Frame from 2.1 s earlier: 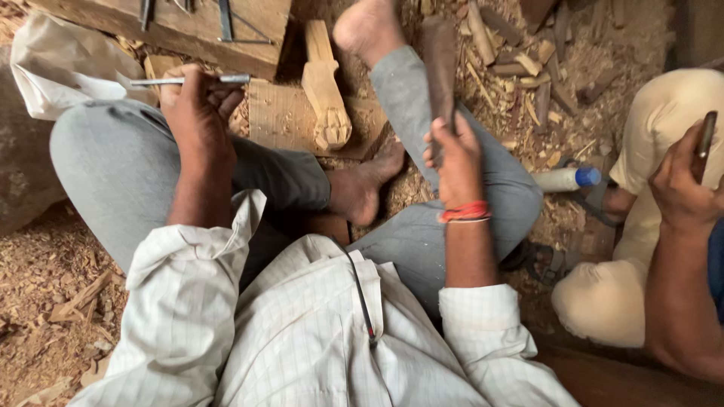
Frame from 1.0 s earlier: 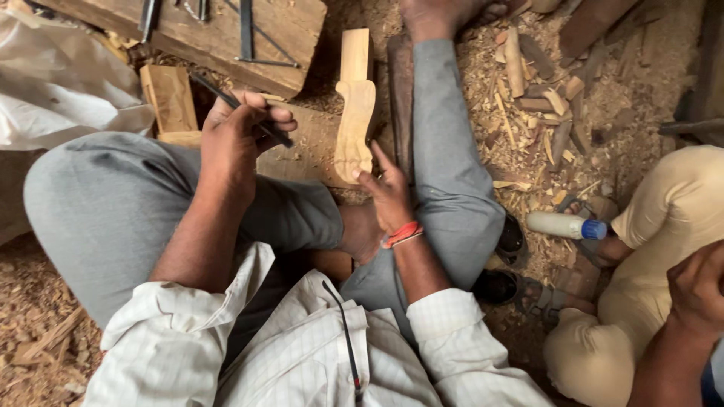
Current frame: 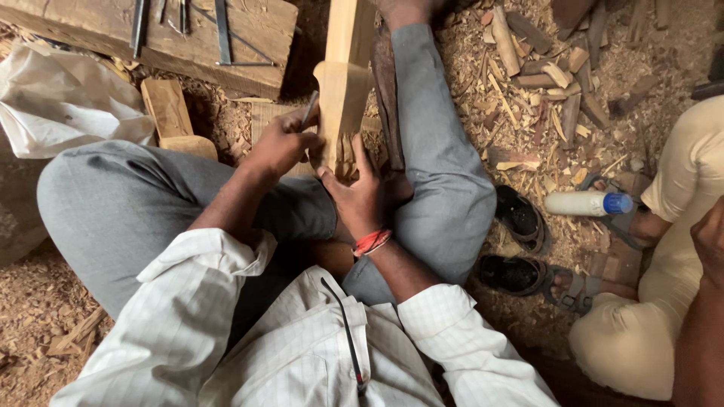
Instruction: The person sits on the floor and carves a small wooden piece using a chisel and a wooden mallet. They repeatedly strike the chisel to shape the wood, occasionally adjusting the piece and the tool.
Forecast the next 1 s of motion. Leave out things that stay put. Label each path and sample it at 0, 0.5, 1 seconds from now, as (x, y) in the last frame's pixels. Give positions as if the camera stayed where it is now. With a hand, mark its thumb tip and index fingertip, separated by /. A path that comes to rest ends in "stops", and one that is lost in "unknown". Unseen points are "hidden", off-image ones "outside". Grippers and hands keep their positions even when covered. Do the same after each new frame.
thin metal chisel: (308, 120) (141, 74) (181, 28)
carved wooden paw leg: (344, 88) (297, 80) (251, 65)
left hand: (320, 135)/(327, 109) (104, 42)/(146, 45) (197, 42)/(185, 15)
right hand: (321, 169)/(354, 133) (278, 144)/(316, 121) (320, 116)/(339, 95)

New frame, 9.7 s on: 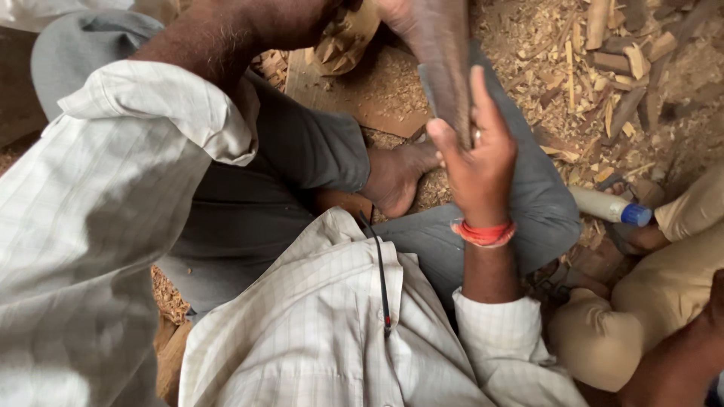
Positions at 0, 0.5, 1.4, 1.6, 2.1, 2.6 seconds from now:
dark wooden mallet stick: (445, 59) (519, 77) (469, 65) (314, 35) (344, 55) (512, 64)
right hand: (435, 121)/(483, 70) (482, 135)/(530, 98) (441, 139)/(516, 64) (421, 118)/(450, 49) (426, 110)/(430, 51) (496, 120)/(543, 73)

